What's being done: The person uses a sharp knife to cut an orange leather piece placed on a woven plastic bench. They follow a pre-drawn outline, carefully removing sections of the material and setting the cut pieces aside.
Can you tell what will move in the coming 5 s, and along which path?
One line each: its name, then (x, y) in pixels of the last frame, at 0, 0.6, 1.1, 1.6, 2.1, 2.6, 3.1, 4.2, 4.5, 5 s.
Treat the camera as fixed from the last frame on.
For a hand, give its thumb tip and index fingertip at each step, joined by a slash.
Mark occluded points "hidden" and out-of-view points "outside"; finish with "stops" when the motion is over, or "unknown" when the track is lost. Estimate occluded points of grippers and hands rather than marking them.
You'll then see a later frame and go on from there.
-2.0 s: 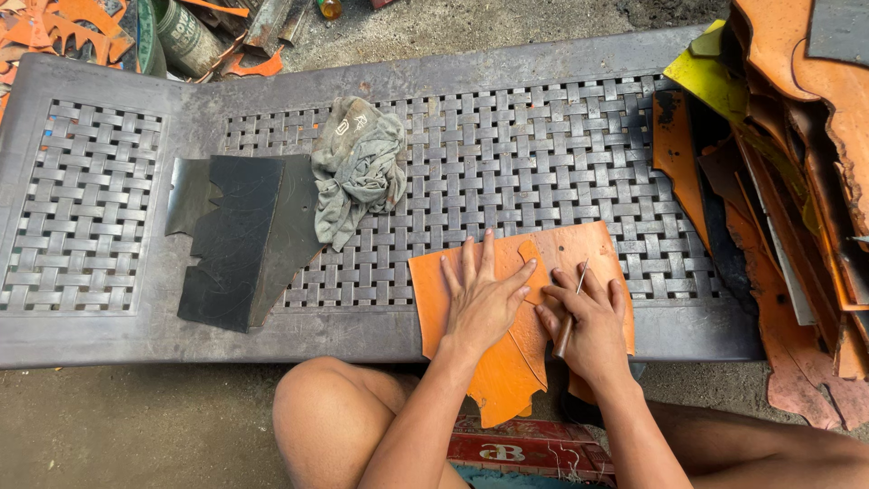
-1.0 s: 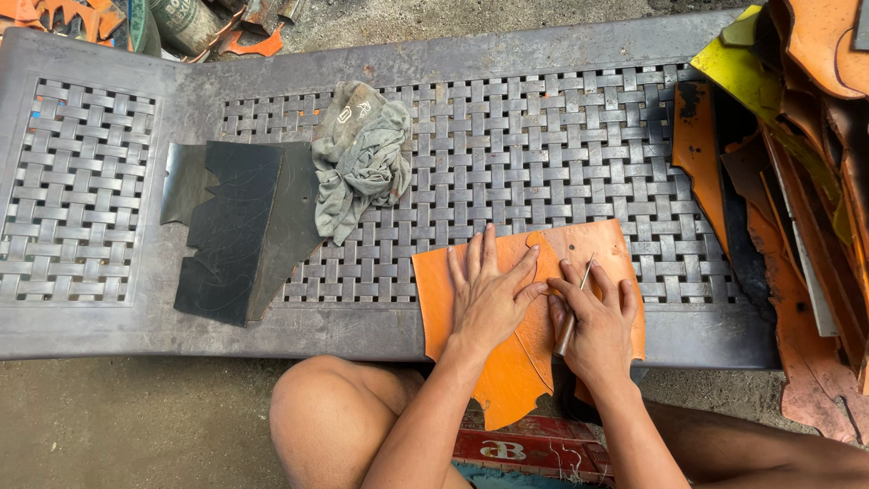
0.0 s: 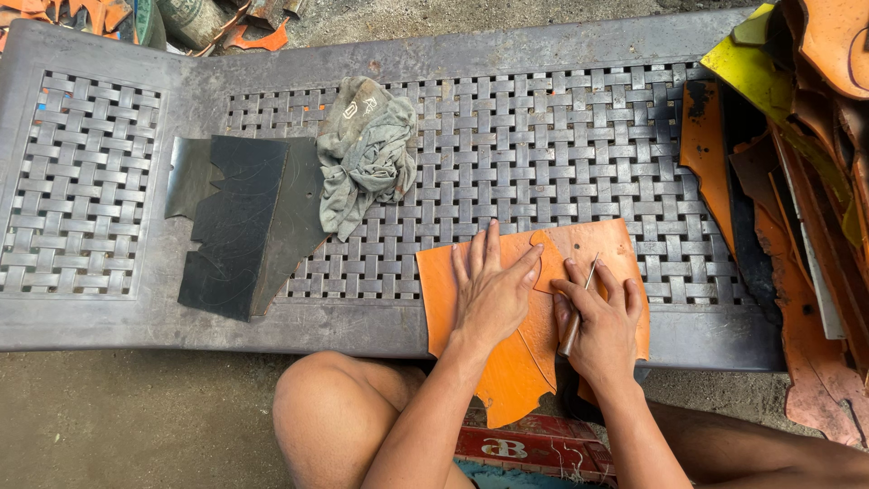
wooden-handled awl: (573, 323) (573, 325) (574, 325) (573, 324) (572, 324) (569, 324) (639, 294) (668, 309) (652, 302) (655, 303)
left hand: (529, 277)/(539, 248) (519, 276)/(540, 249) (520, 277)/(540, 250) (519, 277)/(539, 249) (521, 276)/(539, 249) (538, 277)/(537, 248) (531, 272)/(543, 249) (553, 283)/(543, 248) (545, 288)/(540, 249) (544, 287)/(541, 251)
right hand: (557, 300)/(555, 284) (556, 301)/(554, 285) (555, 301)/(554, 286) (556, 302)/(553, 285) (555, 301)/(553, 286) (555, 303)/(554, 288) (610, 266)/(602, 268) (642, 263)/(640, 256) (631, 263)/(634, 257) (632, 261)/(635, 256)

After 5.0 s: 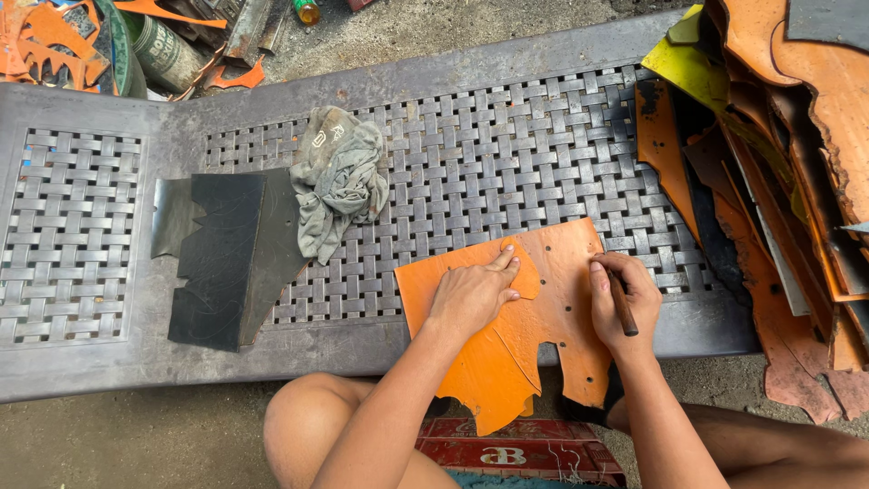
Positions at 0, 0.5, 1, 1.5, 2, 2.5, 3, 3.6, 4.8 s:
wooden-handled awl: (622, 304) (619, 304) (621, 305) (620, 305) (623, 306) (623, 304) (622, 304) (568, 301) (553, 305)
small curved orange template: (524, 270) (524, 297) (533, 331) (518, 281) (504, 295) (520, 266) stops
left hand: (517, 297)/(513, 262) (506, 321)/(516, 292) (511, 343)/(522, 323) (537, 312)/(497, 284) (471, 291)/(491, 250) (515, 291)/(511, 254) (529, 298)/(514, 254) (506, 288)/(508, 252) (511, 294)/(510, 258)
right hand: (596, 266)/(599, 260) (596, 266)/(598, 260) (596, 266)/(599, 262) (596, 267)/(598, 262) (598, 266)/(599, 261) (599, 263)/(599, 261) (598, 263)/(598, 261) (531, 299)/(551, 264) (517, 307)/(530, 274)

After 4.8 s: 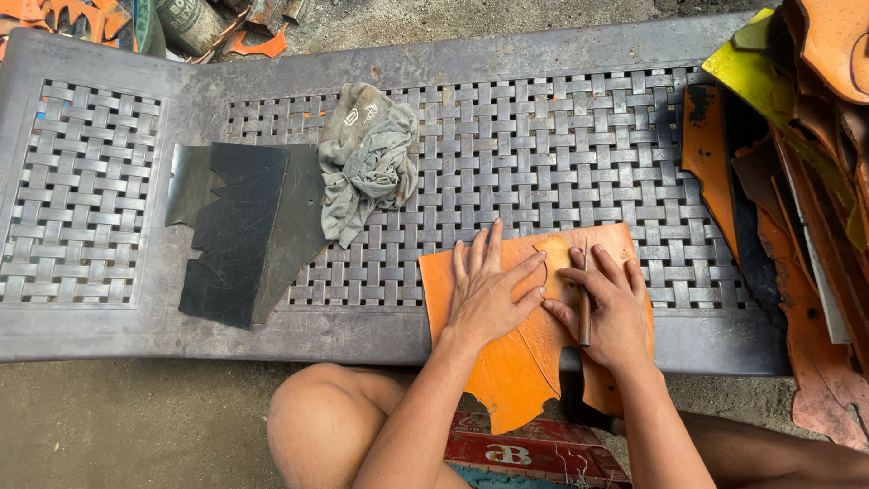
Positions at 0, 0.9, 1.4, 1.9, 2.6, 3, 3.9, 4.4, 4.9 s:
wooden-handled awl: (585, 307) (583, 306) (583, 306) (583, 308) (581, 308) (576, 313) (634, 200) (633, 205) (602, 311)
left hand: (541, 292)/(543, 255) (541, 290)/(543, 253) (542, 290)/(541, 252) (518, 278)/(540, 250) (522, 277)/(539, 249) (548, 294)/(540, 261) (544, 275)/(537, 280) stops
right hand: (546, 305)/(563, 272) (546, 302)/(562, 277) (546, 301)/(561, 277) (550, 302)/(560, 280) (546, 303)/(558, 279) (551, 309)/(555, 282) (596, 193)/(587, 217) (591, 197)/(584, 221) (580, 273)/(587, 298)

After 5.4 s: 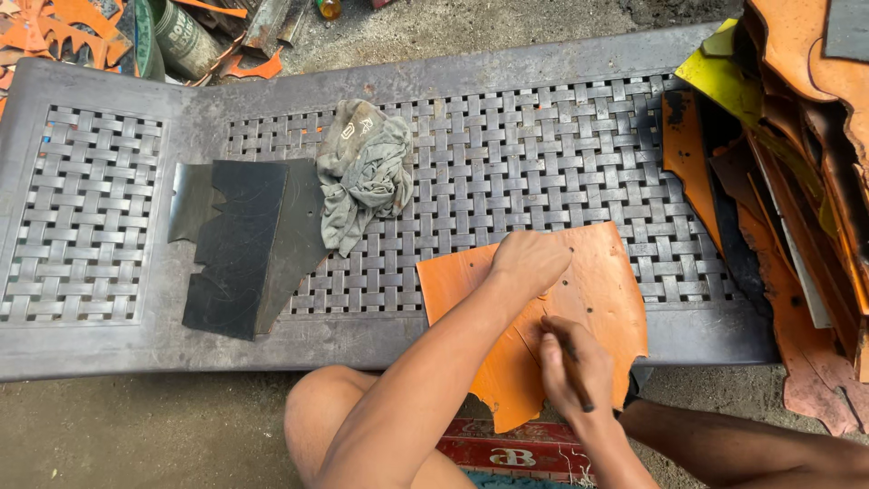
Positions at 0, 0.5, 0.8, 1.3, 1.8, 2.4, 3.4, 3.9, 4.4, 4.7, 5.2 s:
wooden-handled awl: (573, 375) (547, 354) (547, 353) (660, 337) (589, 308) (588, 310) (646, 324) (563, 359) (559, 345) (580, 346) (613, 209)
small curved orange template: (542, 292) hidden hidden hidden hidden (550, 289) (550, 287) hidden hidden hidden (546, 262)
left hand: (536, 267)/(539, 268) (556, 261)/(557, 266) (556, 264)/(558, 270) (556, 265)/(559, 268) (555, 265)/(555, 266) (554, 260)/(554, 262) (543, 260)/(544, 261) (559, 262)/(560, 269) (558, 268)/(562, 271) (557, 271)/(560, 274) (572, 271)/(570, 261)
right hand: (552, 334)/(550, 320) (532, 325)/(537, 317) (525, 320)/(534, 313) (625, 292)/(620, 291) (557, 294)/(577, 279) (553, 298)/(575, 280) (623, 281)/(612, 272) (545, 324)/(547, 312) (538, 313)/(540, 299) (568, 313)/(565, 302) (559, 206)/(572, 217)

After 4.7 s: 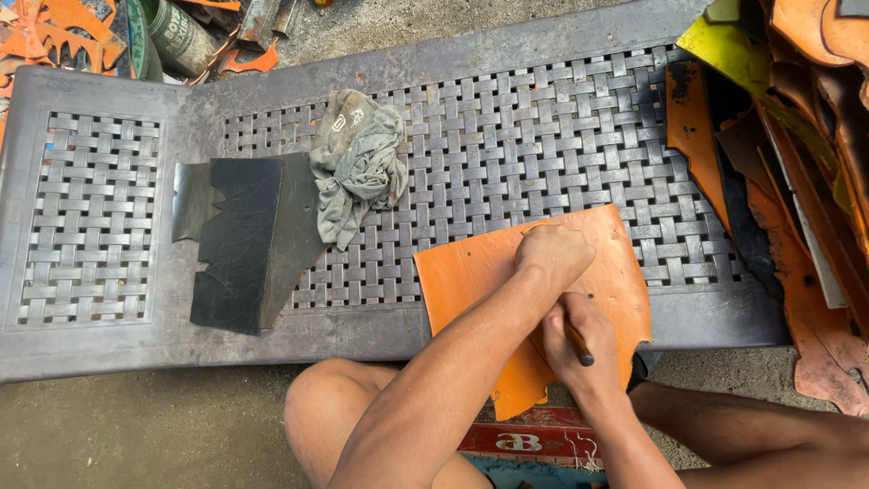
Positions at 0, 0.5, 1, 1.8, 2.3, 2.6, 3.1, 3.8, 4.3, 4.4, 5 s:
wooden-handled awl: (576, 340) (601, 201) (527, 202) (485, 234) (551, 161) (552, 163) (623, 133) (638, 334) (634, 340) (638, 338) (619, 309)
small curved orange template: hidden (542, 254) (537, 262) (540, 270) (538, 246) (538, 248) (519, 254) (495, 295) (527, 314) (521, 309) (558, 253)
large orange leather sheet: (532, 303) (528, 304) (522, 304) (522, 308) (524, 305) (524, 306) (511, 307) (527, 315) (527, 318) (527, 317) (525, 303)
left hand: (552, 263)/(556, 266) (568, 263)/(566, 252) (562, 262)/(559, 251) (556, 258)/(552, 243) (555, 256)/(547, 242) (554, 260)/(547, 243) (555, 261)/(542, 252) (478, 328)/(476, 295) (505, 304)/(520, 292) (500, 302)/(515, 276) (572, 283)/(569, 236)
right hand: (562, 306)/(560, 295) (545, 200)/(560, 209) (505, 229)/(524, 239) (494, 239)/(500, 235) (521, 179)/(531, 195) (524, 181)/(534, 197) (584, 152)/(598, 158) (614, 318)/(631, 306) (609, 322)/(626, 311) (616, 320)/(630, 309) (590, 294)/(601, 271)

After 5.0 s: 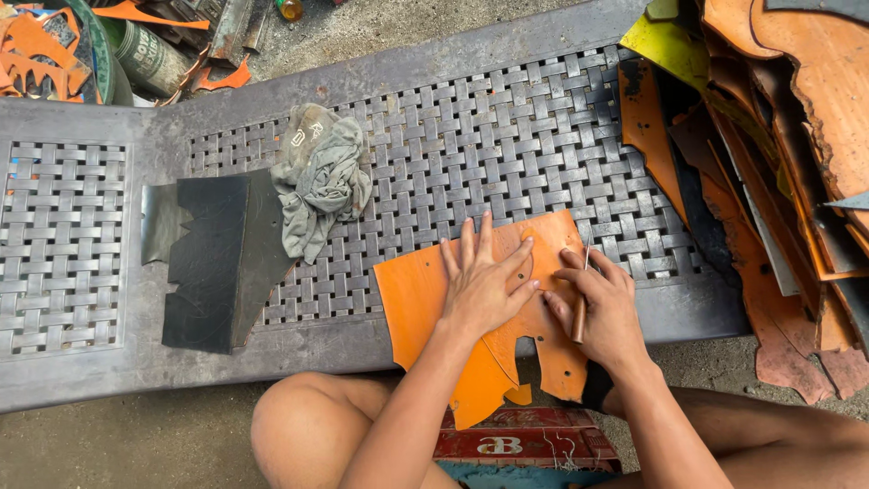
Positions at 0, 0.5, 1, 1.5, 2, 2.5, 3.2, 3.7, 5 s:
small curved orange template: (520, 258) (541, 248) (539, 250) (538, 250) (537, 252) (536, 251) (536, 251) (536, 251) (542, 245)
left hand: (535, 286)/(529, 241) (542, 277)/(520, 225) (531, 271)/(519, 230) (511, 265)/(523, 236) (506, 264)/(522, 235) (503, 264)/(523, 235) (508, 260)/(524, 235) (509, 261)/(522, 235) (532, 273)/(529, 235)

